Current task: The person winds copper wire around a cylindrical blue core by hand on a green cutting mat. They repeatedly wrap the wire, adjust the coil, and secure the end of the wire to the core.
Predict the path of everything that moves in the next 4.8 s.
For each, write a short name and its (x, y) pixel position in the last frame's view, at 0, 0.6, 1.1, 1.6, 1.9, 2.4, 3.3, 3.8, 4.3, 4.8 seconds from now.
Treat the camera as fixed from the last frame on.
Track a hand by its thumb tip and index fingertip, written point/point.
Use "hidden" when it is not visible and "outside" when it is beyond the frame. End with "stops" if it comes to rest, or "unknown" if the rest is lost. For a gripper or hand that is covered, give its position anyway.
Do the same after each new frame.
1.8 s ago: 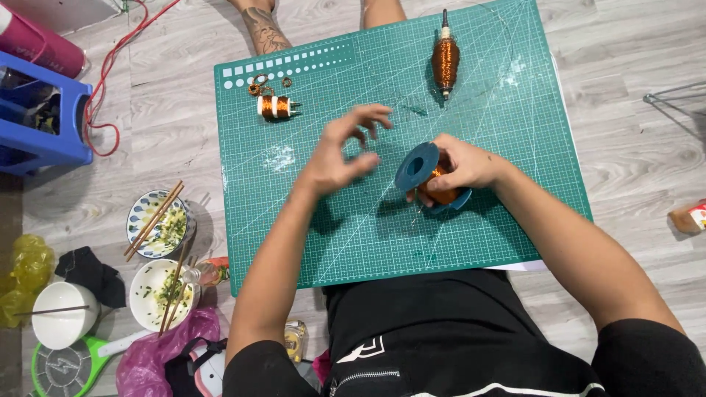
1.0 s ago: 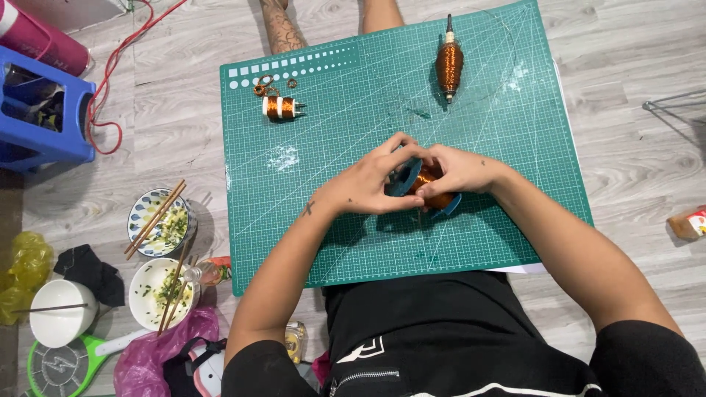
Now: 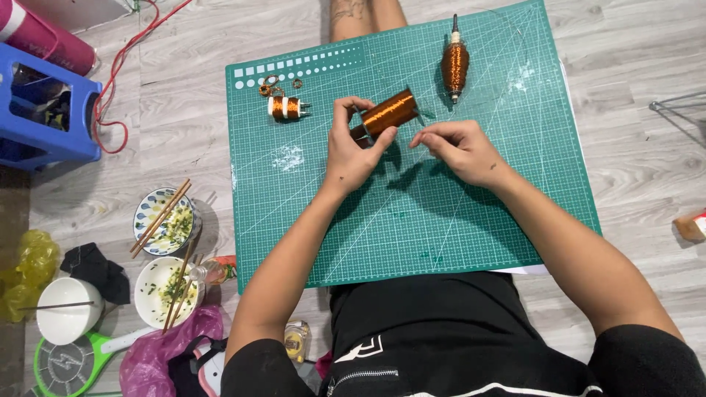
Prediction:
blue spool of copper wire: (387, 115) (378, 112) (375, 111) (377, 117) (391, 151) (405, 182) (397, 142) (406, 159) (387, 150) (359, 141)
left hand: (393, 128)/(364, 106) (379, 122)/(360, 108) (375, 124)/(355, 107) (375, 128)/(353, 117) (391, 159)/(380, 133) (413, 202)/(412, 170) (400, 140)/(407, 120) (412, 179)/(417, 140) (387, 153)/(400, 124) (339, 133)/(370, 119)
right hand: (424, 137)/(412, 144) (426, 132)/(411, 142) (428, 130)/(414, 143) (430, 128)/(415, 137) (428, 133)/(416, 139) (430, 140)/(423, 139) (436, 132)/(431, 131) (428, 142)/(422, 142) (447, 119)/(443, 122) (455, 107)/(450, 110)

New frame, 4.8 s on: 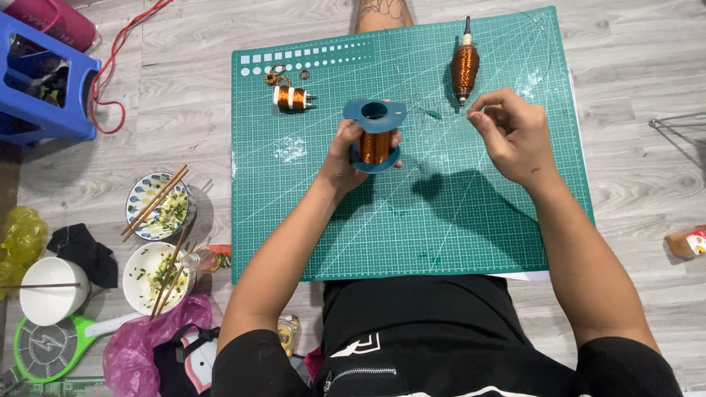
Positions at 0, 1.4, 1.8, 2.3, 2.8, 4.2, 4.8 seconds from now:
blue spool of copper wire: (375, 137) (396, 123) (415, 174) (425, 182) (417, 162) (415, 164) (414, 157)
left hand: (356, 126)/(388, 116) (392, 110)/(397, 99) (415, 173)/(417, 137) (433, 193)/(428, 161) (428, 159)/(425, 137) (427, 185)/(435, 139) (426, 177)/(431, 127)
right hand: (473, 110)/(469, 113) (449, 124)/(440, 127) (442, 136)/(431, 140) (435, 152)/(441, 152) (443, 147)/(442, 146) (439, 159)/(438, 159) (452, 148)/(449, 148)

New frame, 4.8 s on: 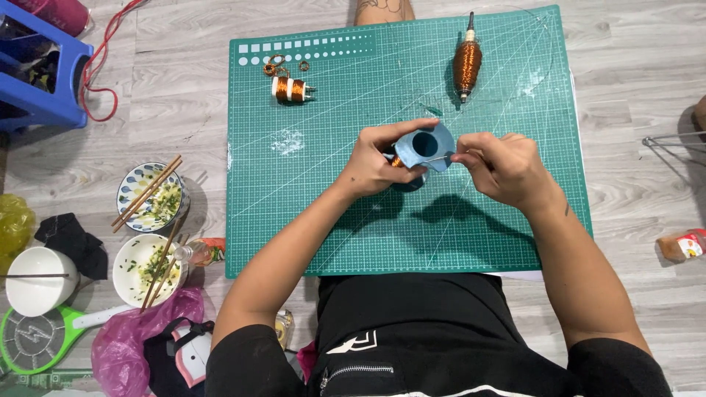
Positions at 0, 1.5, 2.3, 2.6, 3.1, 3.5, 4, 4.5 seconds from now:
blue spool of copper wire: (417, 154) (418, 167) (415, 165) (414, 166) (410, 168) (414, 170) (417, 151) (406, 141)
left hand: (428, 175)/(435, 125) (422, 158)/(421, 149) (418, 152)/(422, 145) (418, 157)/(421, 149) (415, 158)/(415, 151) (419, 159)/(418, 152) (418, 155)/(420, 139) (401, 150)/(406, 119)
right hand: (455, 147)/(453, 146) (468, 136)/(438, 145) (472, 132)/(444, 145) (471, 134)/(445, 143) (467, 137)/(430, 145) (468, 134)/(441, 150) (452, 142)/(448, 109) (467, 119)/(478, 81)

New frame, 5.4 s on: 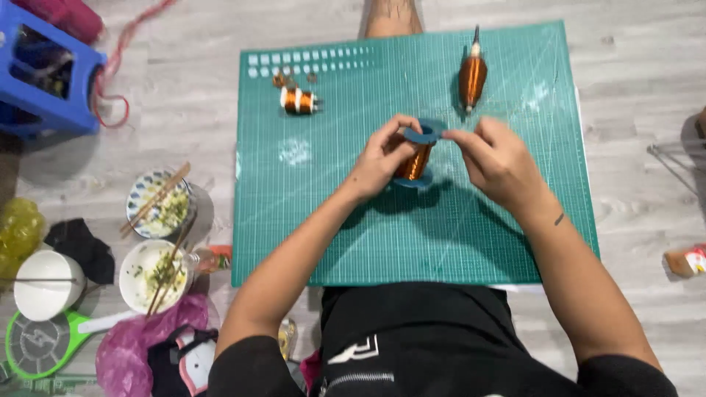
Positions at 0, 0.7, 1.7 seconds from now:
blue spool of copper wire: (416, 153) (419, 184) (434, 183)
left hand: (415, 148)/(423, 134) (420, 178)/(425, 154) (442, 185)/(448, 177)
right hand: (464, 137)/(445, 132) (454, 153)/(443, 153) (451, 176)/(446, 170)

